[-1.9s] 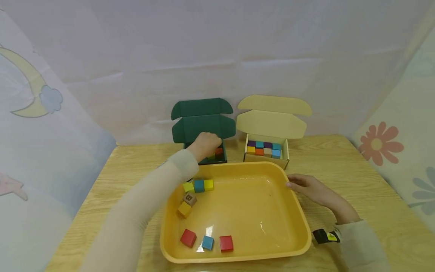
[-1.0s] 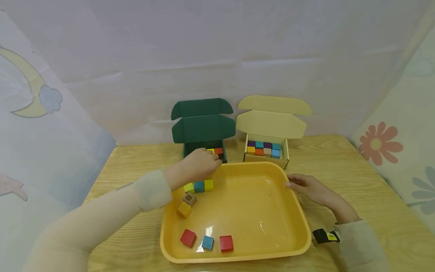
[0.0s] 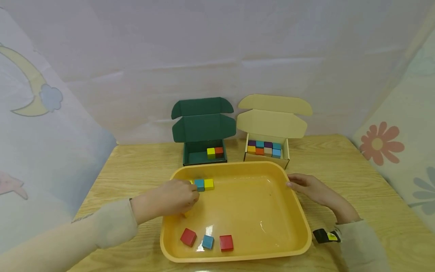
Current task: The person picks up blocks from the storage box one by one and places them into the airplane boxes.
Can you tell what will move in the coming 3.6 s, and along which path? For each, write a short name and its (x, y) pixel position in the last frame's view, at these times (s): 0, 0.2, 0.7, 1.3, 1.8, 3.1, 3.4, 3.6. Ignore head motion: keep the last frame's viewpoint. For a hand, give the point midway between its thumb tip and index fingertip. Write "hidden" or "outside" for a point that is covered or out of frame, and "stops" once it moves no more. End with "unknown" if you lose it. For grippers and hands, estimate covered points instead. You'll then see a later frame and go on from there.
orange-yellow cube block: (184, 214) (184, 214) (184, 214) (186, 213) (188, 209) (205, 173) (207, 163) (206, 155)
left hand: (196, 204) (193, 208) (192, 213) (193, 213) (194, 211) (211, 175) (212, 163) (213, 155)

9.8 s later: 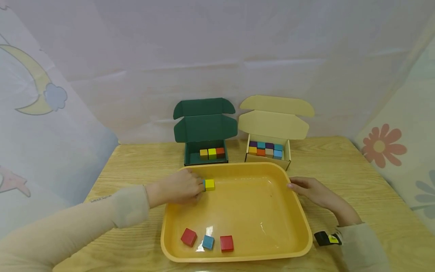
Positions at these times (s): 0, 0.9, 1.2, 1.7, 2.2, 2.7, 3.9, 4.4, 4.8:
wooden cube with printed mark: (193, 199) (194, 171) (194, 160) (194, 155) (195, 154) (196, 155) hidden hidden hidden
left hand: (202, 193) (201, 172) (200, 163) (200, 159) (200, 154) (199, 152) (199, 153) (208, 149) (212, 150)

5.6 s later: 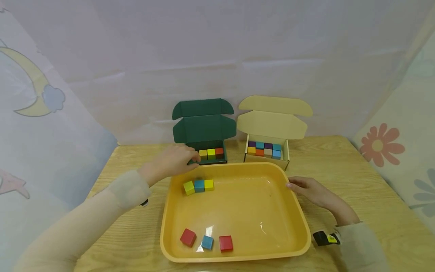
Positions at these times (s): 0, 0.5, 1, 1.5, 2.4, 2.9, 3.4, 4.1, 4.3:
lime-yellow cube block: (189, 187) (189, 187) (191, 188) (192, 190) (189, 192) (193, 188) (199, 172) (192, 153) (192, 153)
left hand: (203, 166) (201, 179) (199, 186) (193, 189) (193, 188) (197, 183) (203, 172) (198, 153) (198, 153)

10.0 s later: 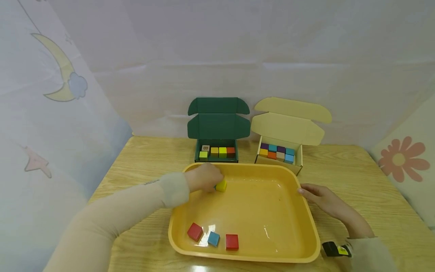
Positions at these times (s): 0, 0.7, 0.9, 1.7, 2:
teal cube block: (213, 186) (213, 186) (214, 185) (218, 165) (220, 156)
left hand: (219, 187) (216, 185) (217, 184) (224, 170) (227, 160)

